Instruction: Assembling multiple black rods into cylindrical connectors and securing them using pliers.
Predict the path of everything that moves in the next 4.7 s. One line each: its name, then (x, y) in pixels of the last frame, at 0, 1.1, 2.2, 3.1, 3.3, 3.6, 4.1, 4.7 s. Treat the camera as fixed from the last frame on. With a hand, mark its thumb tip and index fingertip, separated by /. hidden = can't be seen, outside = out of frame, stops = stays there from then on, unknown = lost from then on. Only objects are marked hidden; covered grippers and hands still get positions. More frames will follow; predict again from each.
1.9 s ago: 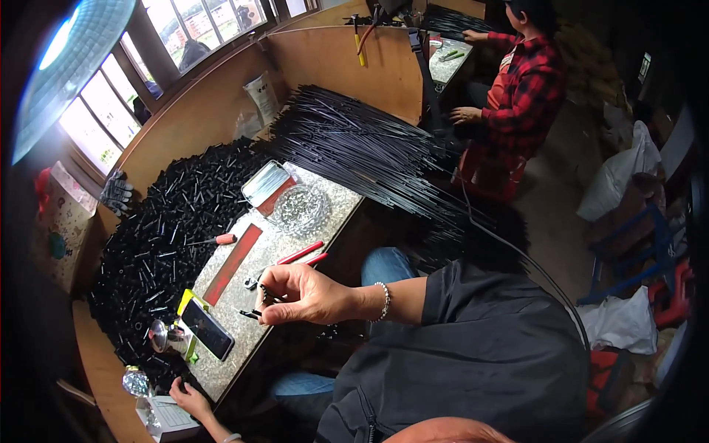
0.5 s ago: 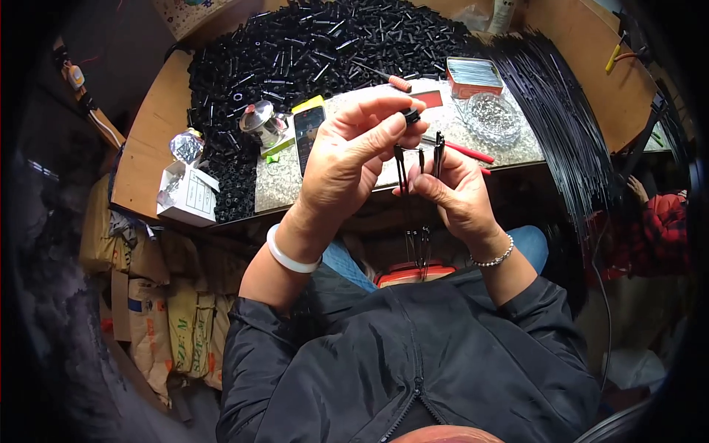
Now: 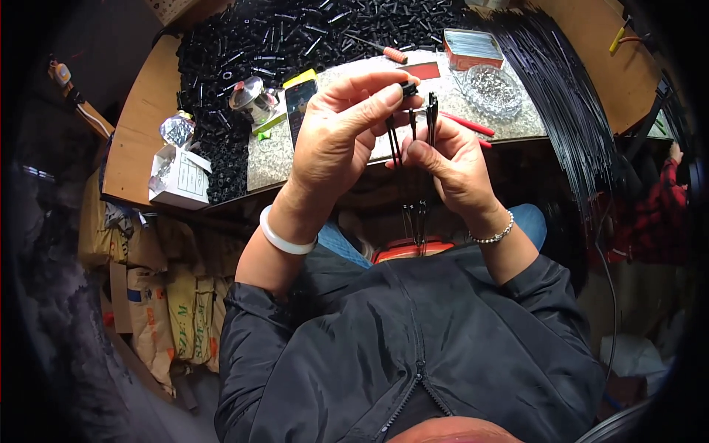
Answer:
bundle of black rods: (417, 161) (423, 167) (422, 183) (422, 197) (422, 200) (418, 196) (389, 149) (378, 176)
black cylindrical connector: (407, 89) (423, 109) (412, 122) (411, 132) (410, 132) (405, 131) (387, 114) (340, 161)
left hand: (384, 94)/(401, 71) (412, 126)/(417, 96) (410, 139)/(421, 97) (417, 150)/(425, 114) (418, 153)/(426, 121) (421, 153)/(434, 112) (412, 125)/(405, 54) (373, 141)/(382, 136)
right hand: (411, 147)/(410, 145) (431, 138)/(416, 133) (418, 156)/(417, 144) (416, 169)/(418, 157) (412, 171)/(415, 155) (421, 164)/(401, 168) (393, 153)/(391, 134) (386, 190)/(404, 133)

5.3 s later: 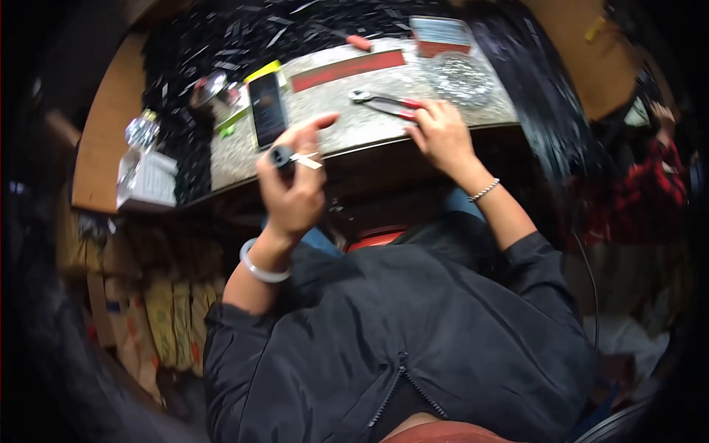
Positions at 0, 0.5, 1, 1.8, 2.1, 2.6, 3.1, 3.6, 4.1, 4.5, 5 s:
bundle of black rods: (299, 179) (306, 176) (311, 167) (316, 169) (314, 170) (326, 176) (324, 171) (315, 170) (328, 182) (342, 176) (363, 175)
black cylindrical connector: (280, 157) (295, 146) (300, 128) (310, 143) (310, 148) (322, 155) (319, 152) (299, 154) (307, 162) (327, 159) (360, 157)
red-handled pliers: (393, 105) (403, 107) (399, 134) (401, 192) (387, 170) (392, 197) (384, 171) (434, 98) (440, 71) (434, 56) (396, 252)
left hand: (311, 126)/(332, 119) (312, 124)/(334, 115) (316, 110)/(337, 101) (328, 118)/(348, 110) (331, 128)/(350, 119) (347, 133)/(363, 124) (346, 131)/(359, 122) (329, 129)/(346, 117) (340, 136)/(354, 124) (357, 133)/(371, 122) (395, 143)/(401, 123)
right hand: (412, 128)/(421, 118) (423, 122)/(430, 114) (436, 163)/(429, 136) (446, 248)/(440, 220) (429, 211)/(418, 172) (431, 244)/(409, 221) (424, 200)/(394, 163) (462, 116)/(464, 112) (472, 85)/(473, 83) (446, 71)/(450, 74) (372, 178)/(376, 158)

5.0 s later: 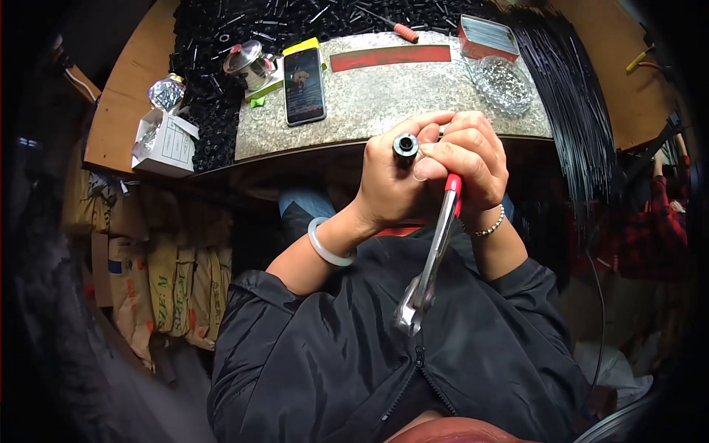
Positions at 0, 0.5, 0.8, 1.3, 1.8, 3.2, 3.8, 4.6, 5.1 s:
bundle of black rods: (405, 164) (404, 169) (401, 167) (363, 136) (365, 133) (354, 123) (379, 168) (514, 132) (235, 250)
black cylindrical connector: (405, 145) (404, 149) (402, 147) (356, 117) (363, 109) (342, 92) (375, 127) hidden hidden
red-handled pliers: (435, 249) (426, 258) (417, 251) (458, 75) (441, 152) (432, 128) (455, 103) (475, 121) (475, 121)
left hand: (444, 137)/(450, 118) (448, 154)/(448, 118) (452, 163)/(448, 115) (393, 104)/(411, 93) (392, 92)/(412, 87) (378, 80)/(402, 76) (414, 123)/(427, 109) (401, 192)/(406, 150) (276, 308)/(261, 304)
right hand: (418, 169)/(427, 149) (414, 173)/(417, 154) (409, 170)/(414, 154) (438, 141)/(424, 109) (464, 194)/(455, 184) (472, 166)/(463, 162) (476, 130)/(477, 106) (561, 120)/(529, 88) (443, 118)/(428, 106)

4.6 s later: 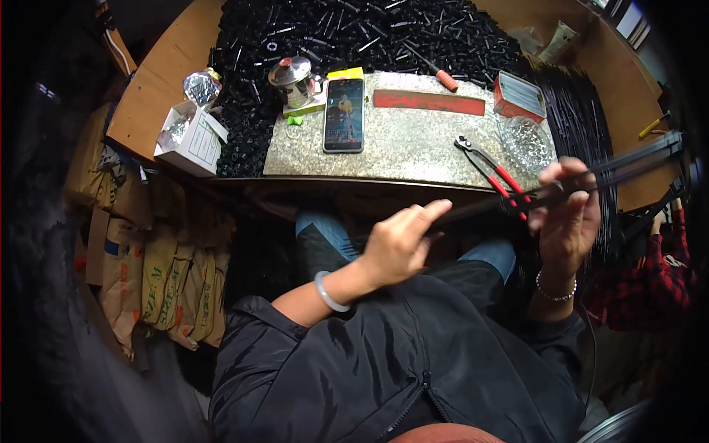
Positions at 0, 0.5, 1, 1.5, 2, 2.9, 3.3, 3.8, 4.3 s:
bundle of black rods: (537, 197) (239, 258) hidden hidden hidden hidden hidden hidden hidden
left hand: (426, 234)/(439, 198) (271, 321)/(257, 315) (261, 310)/(240, 298) (386, 102)/(383, 92) (403, 68)/(401, 65) (182, 102)/(180, 99) (191, 116)/(192, 118) (180, 122)/(179, 123) (214, 109)/(218, 86)
right hand: (579, 195)/(557, 161) (473, 171)/(460, 157) (462, 181)/(454, 166) (449, 156)/(452, 145) unknown

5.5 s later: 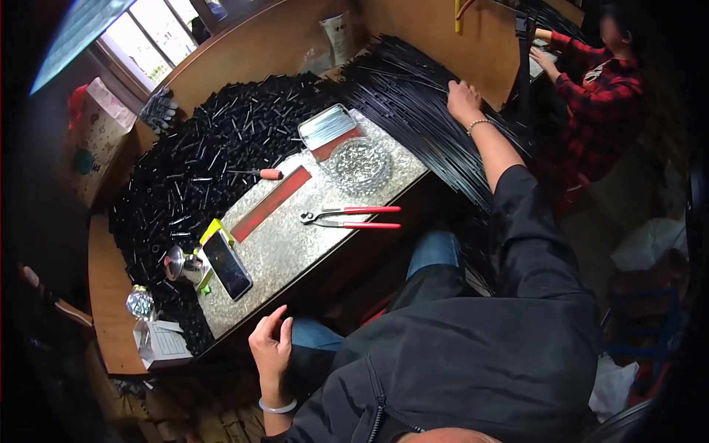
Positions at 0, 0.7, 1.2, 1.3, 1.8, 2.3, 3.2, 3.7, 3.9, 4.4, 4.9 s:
bundle of black rods: (427, 75) (425, 61) (441, 28) (425, 20) (212, 149) (167, 211) (200, 258) (212, 262) (217, 255) (230, 264) (237, 232)
single black rod: hidden hidden hidden hidden hidden hidden hidden hidden (214, 188) (435, 105) hidden
left hand: (288, 322)/(282, 311) (301, 315)/(296, 303) (308, 297)/(304, 281) (304, 278)/(294, 255) (238, 161)/(210, 123) (178, 199)/(159, 190) (198, 241)/(179, 216) (205, 243)/(199, 222) (207, 238)/(203, 218) (209, 239)/(209, 218) (250, 219)/(253, 202)
right hand: (451, 90)/(453, 88) (468, 74)/(474, 70) (464, 39)/(465, 32) (460, 28)/(458, 20) (322, 100)/(304, 94) (254, 216)/(251, 205) (305, 305)/(286, 286) (308, 277)/(286, 272) (308, 227)/(295, 226) (436, 103)/(438, 100) (324, 267)/(321, 281)

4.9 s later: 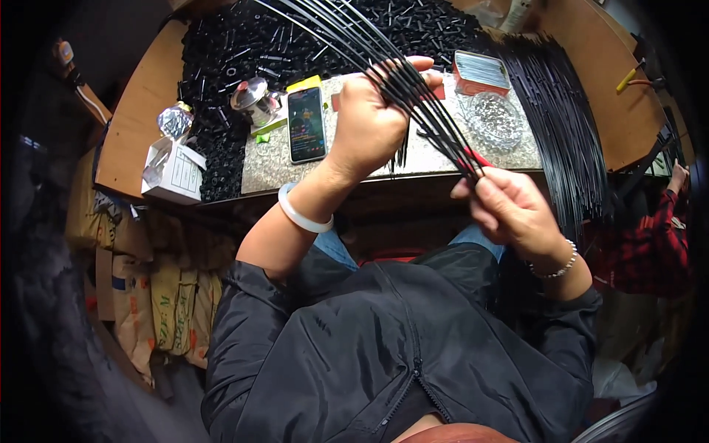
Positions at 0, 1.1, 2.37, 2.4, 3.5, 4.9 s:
bundle of black rods: (401, 89) (384, 152) (401, 172) stops
thin metal wire: hidden hidden (458, 56) (458, 56) (393, 82) (389, 82)
left hand: (423, 87)/(431, 75) (410, 190)/(430, 179) (405, 183)/(441, 178) (405, 184)/(441, 178) (413, 189)/(440, 178) (408, 188)/(441, 178)
right hand: (478, 183)/(453, 195) (420, 213)/(423, 198) (475, 57)/(475, 53) (463, 59)/(462, 54) (400, 82)/(400, 78) (398, 80)/(393, 77)

